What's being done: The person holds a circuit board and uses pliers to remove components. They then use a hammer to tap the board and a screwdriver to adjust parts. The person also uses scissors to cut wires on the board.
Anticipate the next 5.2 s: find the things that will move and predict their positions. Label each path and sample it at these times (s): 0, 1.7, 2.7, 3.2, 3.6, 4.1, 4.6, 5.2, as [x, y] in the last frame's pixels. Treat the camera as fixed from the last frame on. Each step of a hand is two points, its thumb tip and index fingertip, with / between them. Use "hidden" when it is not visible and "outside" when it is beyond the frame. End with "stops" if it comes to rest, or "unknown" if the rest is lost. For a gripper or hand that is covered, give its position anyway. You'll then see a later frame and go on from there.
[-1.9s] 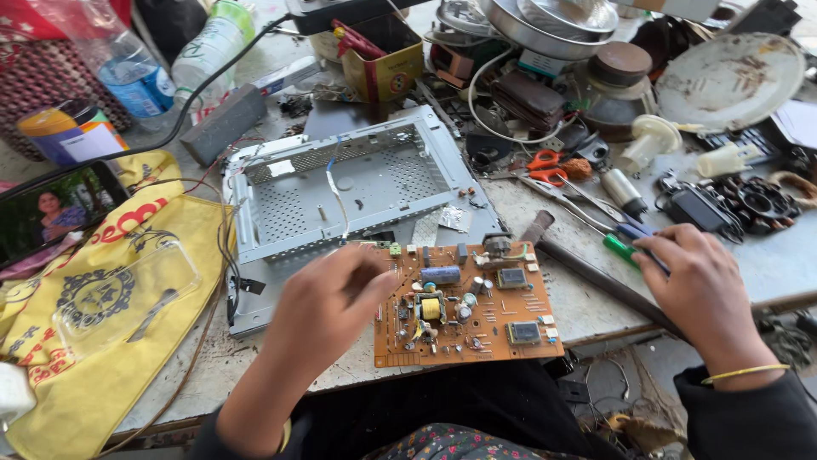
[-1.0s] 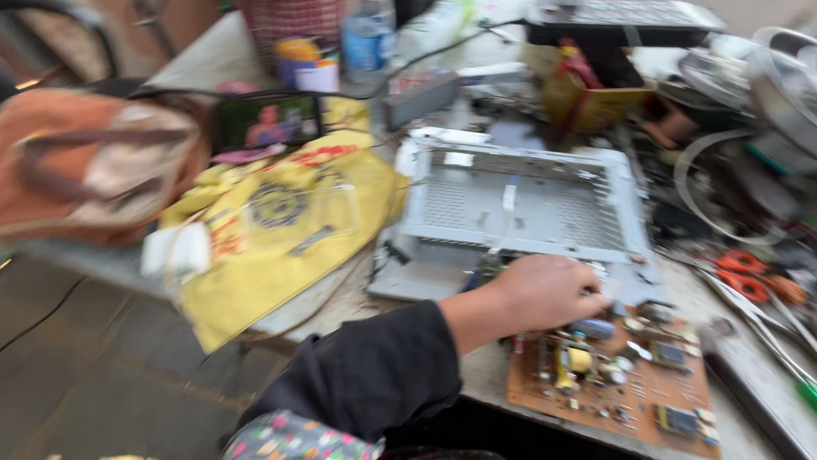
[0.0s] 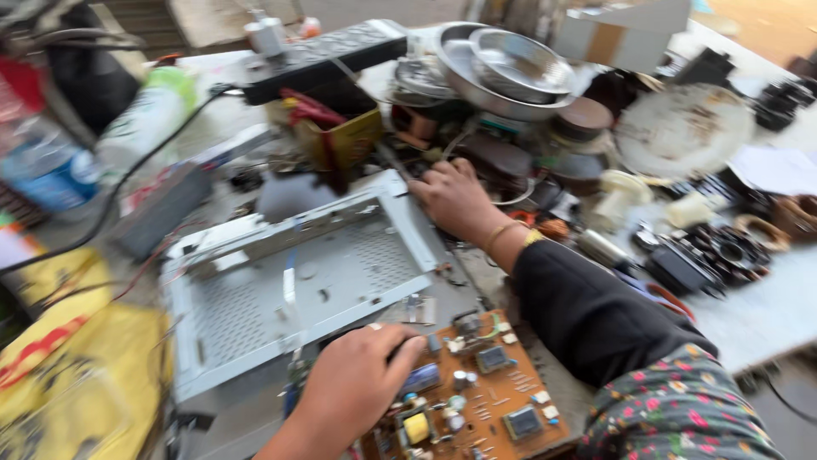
brown circuit board: [466, 396] [465, 404] [468, 410] [454, 380] [450, 383] [447, 394] [448, 393] [447, 376]
large blue-handled scissors: [634, 284] [634, 284] [634, 284] [634, 284] [610, 266] [609, 270] [675, 347] outside
left hand: [419, 344]/[413, 343] [432, 341]/[419, 343] [435, 340]/[426, 339] [415, 319]/[409, 315] [415, 330]/[408, 318] [416, 338]/[406, 328] [409, 331]/[398, 323] [395, 313]/[388, 311]
right hand: [429, 191]/[418, 188] [610, 338]/[607, 306] [511, 314]/[510, 297] [532, 309]/[536, 297] [619, 281]/[617, 270] [613, 284]/[629, 265] [691, 361]/[657, 321] outside/[538, 456]

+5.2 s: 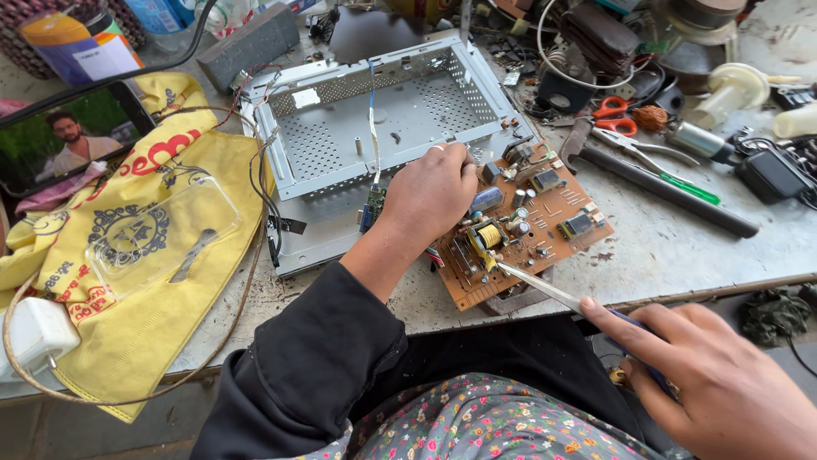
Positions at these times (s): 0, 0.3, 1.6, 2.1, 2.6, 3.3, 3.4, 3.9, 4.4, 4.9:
brown circuit board: [513, 226] [510, 224] [509, 223] [508, 237] [503, 255] [512, 248] [514, 242] stops
large blue-handled scissors: [600, 317] [594, 295] [577, 303] [594, 332] [553, 361] [555, 350] [588, 354] [707, 180] hidden hidden
left hand: [468, 165]/[459, 167] [468, 165]/[462, 163] [467, 167]/[471, 164] [483, 171]/[467, 185] [500, 184]/[478, 193] [499, 178]/[478, 185] [495, 173]/[476, 181] [489, 171]/[472, 180] [488, 178]/[474, 185] [488, 178]/[474, 184]
right hand: [633, 372]/[593, 301] [631, 361]/[581, 281] [576, 346]/[559, 290] [603, 366]/[574, 309] [584, 387]/[526, 350] [565, 397]/[543, 329] [610, 397]/[587, 327] [709, 192]/[711, 151] [648, 151]/[642, 137] [626, 133]/[612, 110]

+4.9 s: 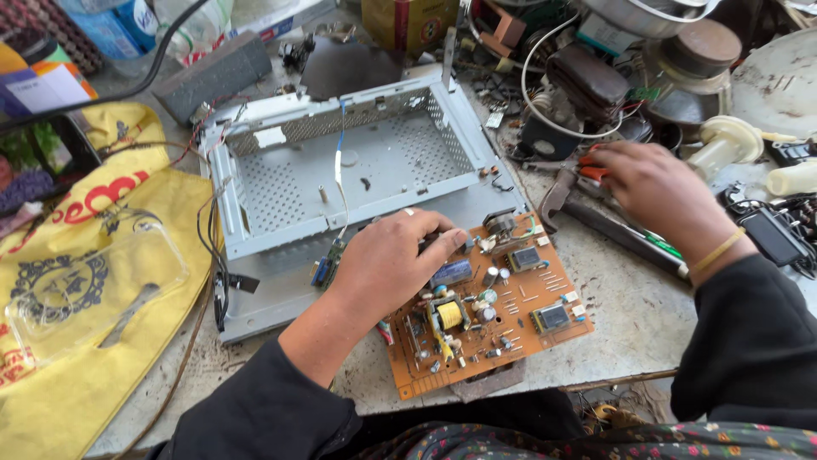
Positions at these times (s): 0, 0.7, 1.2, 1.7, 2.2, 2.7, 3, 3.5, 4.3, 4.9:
small orange-handled scissors: [590, 166] [619, 174] [742, 134] [681, 168] [567, 323] [535, 242] [551, 241] [558, 299] [503, 316] [541, 334]
left hand: [460, 237]/[447, 237] [462, 235]/[450, 241] [461, 236]/[449, 241] [468, 230]/[455, 227] [473, 230]/[459, 233] [490, 237]/[497, 228] [471, 209]/[481, 218] [476, 236]/[448, 248] stops
right hand: [614, 180]/[600, 154] [631, 167]/[638, 160] [713, 126]/[722, 93] [649, 166]/[658, 146] [559, 242]/[557, 195] [517, 199]/[522, 152] [547, 276]/[513, 234] [573, 318]/[537, 281] [561, 335]/[560, 311] [551, 348]/[571, 332]

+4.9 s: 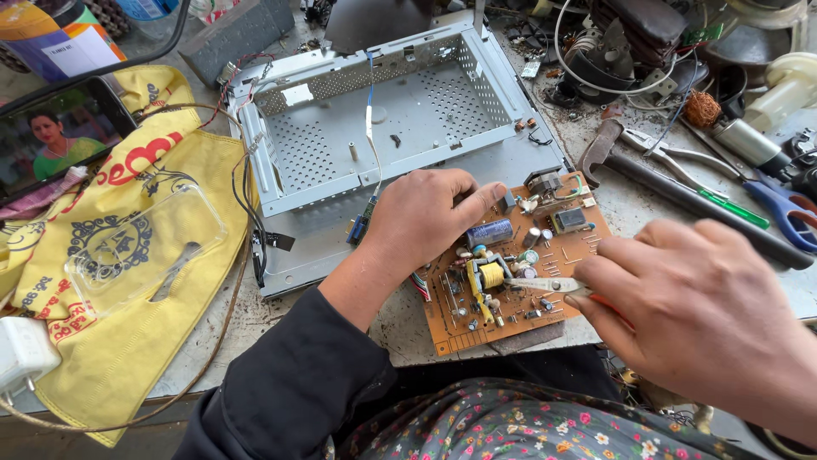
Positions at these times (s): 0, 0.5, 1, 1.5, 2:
brown circuit board: [517, 266] [523, 261] [532, 263] stops
small orange-handled scissors: [572, 289] [576, 301] [717, 146] [658, 142] [658, 142]
claw hammer with dark handle: [696, 204] [696, 204] [696, 204] [638, 180] [635, 225]
right hand: [583, 302]/[604, 286] [579, 317]/[589, 295] [681, 148]/[700, 142] [629, 165]/[633, 173] [641, 218]/[647, 198]

